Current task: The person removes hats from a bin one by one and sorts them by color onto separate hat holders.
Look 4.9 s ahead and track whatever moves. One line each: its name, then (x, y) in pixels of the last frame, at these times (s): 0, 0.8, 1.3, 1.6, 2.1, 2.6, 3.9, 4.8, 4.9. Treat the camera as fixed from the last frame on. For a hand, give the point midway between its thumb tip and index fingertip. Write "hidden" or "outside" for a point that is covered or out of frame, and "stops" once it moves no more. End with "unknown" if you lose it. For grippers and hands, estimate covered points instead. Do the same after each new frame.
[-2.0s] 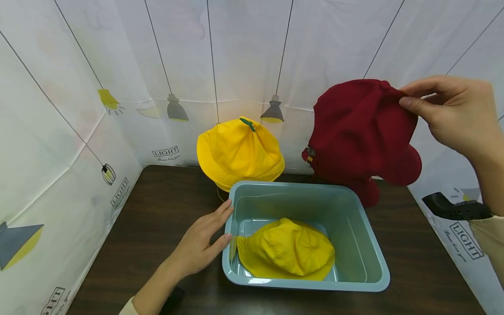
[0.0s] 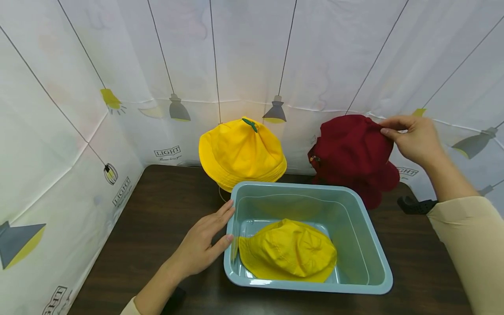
right hand: (384, 128) (381, 138) (383, 138) (388, 134) (390, 133) (382, 139) (342, 201) (324, 226) (324, 228)

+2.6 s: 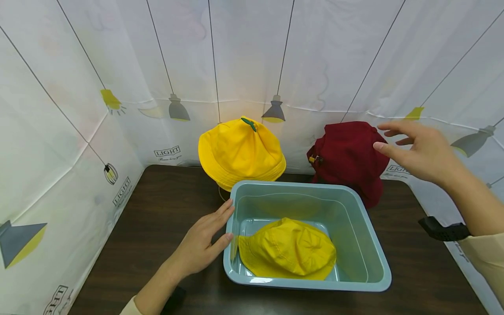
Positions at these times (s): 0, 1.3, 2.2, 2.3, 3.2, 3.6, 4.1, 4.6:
right hand: (380, 138) (341, 199) (323, 225) (323, 226) (313, 236) (312, 238) (316, 235) (315, 232)

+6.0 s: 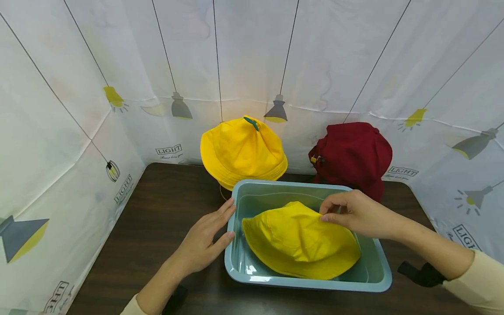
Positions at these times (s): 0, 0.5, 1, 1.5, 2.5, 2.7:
plain yellow bucket hat: (300, 241) (308, 227) (325, 217) (318, 191) (307, 135) (300, 126)
right hand: (326, 219) (338, 202) (344, 184) (352, 157) (366, 89) (357, 82)

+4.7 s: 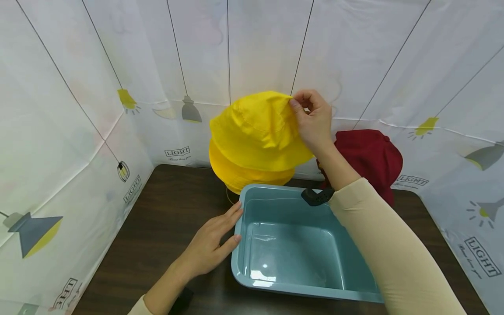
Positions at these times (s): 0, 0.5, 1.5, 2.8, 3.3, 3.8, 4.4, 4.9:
plain yellow bucket hat: (262, 131) (258, 141) (255, 146) stops
right hand: (297, 101) (289, 115) (292, 127) (314, 131) (308, 138) (303, 150) (300, 156) (298, 159)

